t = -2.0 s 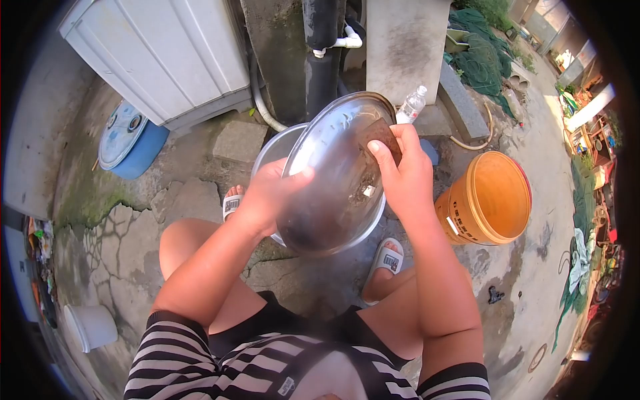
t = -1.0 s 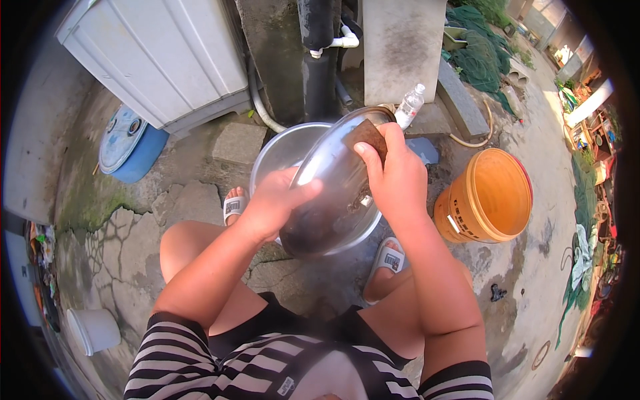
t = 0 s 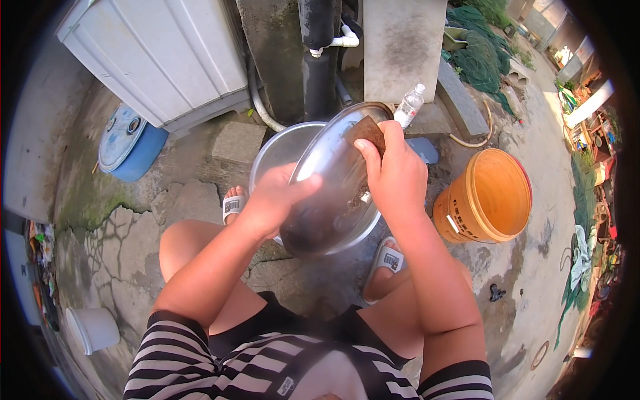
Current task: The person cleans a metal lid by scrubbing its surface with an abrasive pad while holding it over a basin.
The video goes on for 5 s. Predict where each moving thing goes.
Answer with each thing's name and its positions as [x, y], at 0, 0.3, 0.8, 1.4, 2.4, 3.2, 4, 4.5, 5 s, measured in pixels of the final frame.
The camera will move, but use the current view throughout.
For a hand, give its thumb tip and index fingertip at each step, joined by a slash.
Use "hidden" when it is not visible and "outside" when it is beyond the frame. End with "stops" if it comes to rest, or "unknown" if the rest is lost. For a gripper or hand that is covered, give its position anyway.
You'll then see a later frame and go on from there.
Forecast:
brown abrasive pad with blue handle: [367, 137] [363, 143] [364, 140] [365, 138] [363, 139] [366, 136] [357, 146] [352, 149] [351, 148]
right hand: [360, 144]/[381, 132] [356, 148]/[376, 134] [358, 146]/[378, 133] [360, 144]/[381, 132] [358, 145]/[379, 133] [358, 144]/[379, 132] [351, 154]/[370, 141] [346, 154]/[364, 143] [346, 156]/[364, 142]

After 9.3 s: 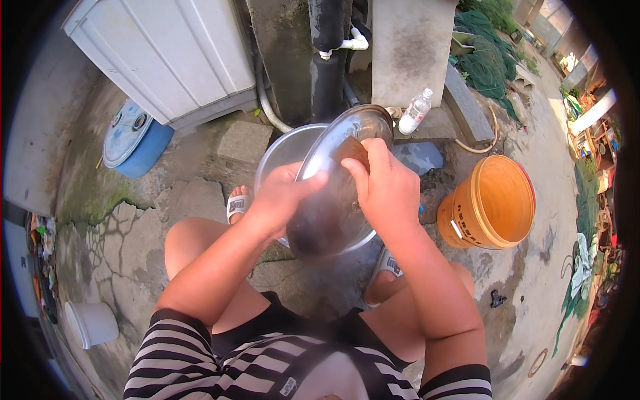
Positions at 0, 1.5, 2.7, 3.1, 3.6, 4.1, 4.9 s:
round metal lid: [339, 182] [342, 182] [341, 179] [341, 180] [339, 178] [336, 177] [337, 166]
brown abrasive pad with blue handle: [353, 155] [367, 142] [367, 143] [368, 144] [360, 151] [388, 148] [381, 155]
left hand: [325, 173]/[333, 171] [335, 184]/[340, 171] [337, 185]/[343, 169] [336, 186]/[342, 170] [327, 177]/[336, 161] [301, 154]/[319, 152] [286, 160]/[304, 137]
right hand: [350, 161]/[368, 149] [359, 151]/[380, 138] [358, 153]/[379, 140] [361, 151]/[381, 138] [353, 155]/[372, 143] [394, 134]/[386, 146] [373, 166]/[386, 153]

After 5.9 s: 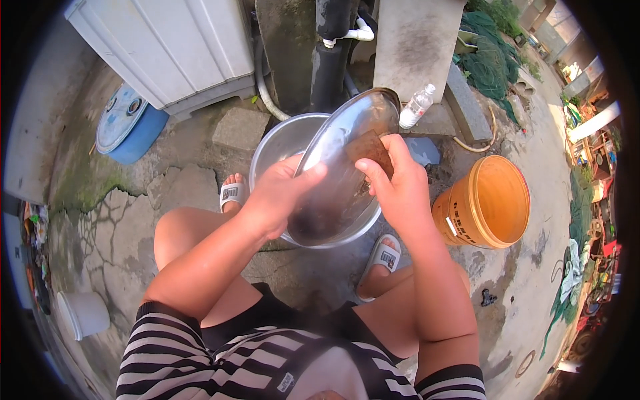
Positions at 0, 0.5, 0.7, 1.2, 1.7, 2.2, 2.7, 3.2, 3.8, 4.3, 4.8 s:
brown abrasive pad with blue handle: [370, 154] [367, 146] [365, 144] [359, 146] [359, 145] [358, 146] [357, 147] [355, 148] [376, 141] [368, 140] [364, 143]
right hand: [357, 164]/[377, 146] [358, 153]/[378, 144] [358, 150]/[379, 142] [354, 153]/[375, 148] [356, 153]/[377, 148] [356, 154]/[375, 149] [352, 154]/[372, 148] [351, 154]/[371, 151] [366, 147]/[385, 138] [361, 148]/[381, 140] [361, 150]/[380, 144]

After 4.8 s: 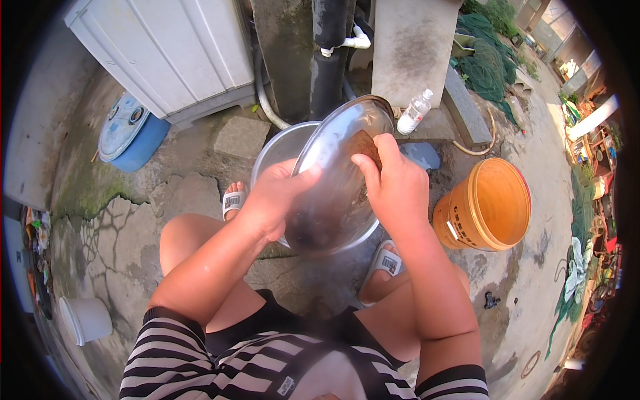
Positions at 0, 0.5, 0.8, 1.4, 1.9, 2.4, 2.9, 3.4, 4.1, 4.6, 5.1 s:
round metal lid: [339, 176] [340, 176] [339, 179] [336, 187] [334, 189] [334, 191] [335, 189] [338, 161] stops
left hand: [319, 167]/[332, 166] [320, 168]/[332, 170] [319, 169]/[331, 169] [322, 175]/[328, 178] [320, 172]/[329, 173] [321, 173]/[327, 176] [318, 171]/[329, 173] [319, 165]/[330, 163] [323, 166]/[336, 170] [330, 174]/[338, 174] [325, 168]/[338, 174]
right hand: [359, 157]/[378, 150] [360, 154]/[379, 147] [362, 158]/[380, 148] [365, 156]/[382, 149] [365, 160]/[379, 151] [367, 157]/[383, 148] [361, 160]/[374, 147] [360, 159]/[367, 160] [353, 161]/[357, 165] [354, 156]/[356, 160] [354, 159]/[356, 166]

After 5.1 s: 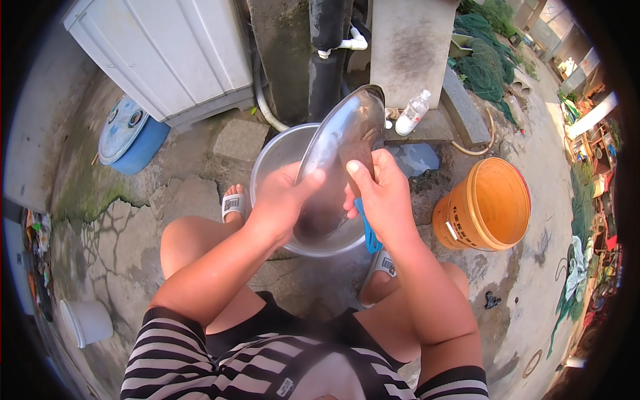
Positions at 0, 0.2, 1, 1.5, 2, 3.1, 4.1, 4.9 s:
round metal lid: [337, 163] [338, 164] [336, 161] [336, 161] [336, 159] [338, 164] [334, 159] [327, 198]
left hand: [323, 170]/[336, 176] [323, 170]/[337, 177] [324, 170]/[335, 173] [322, 168]/[335, 174] [322, 168]/[338, 175] [323, 170]/[337, 177] [316, 165]/[328, 164] [310, 175]/[314, 173]

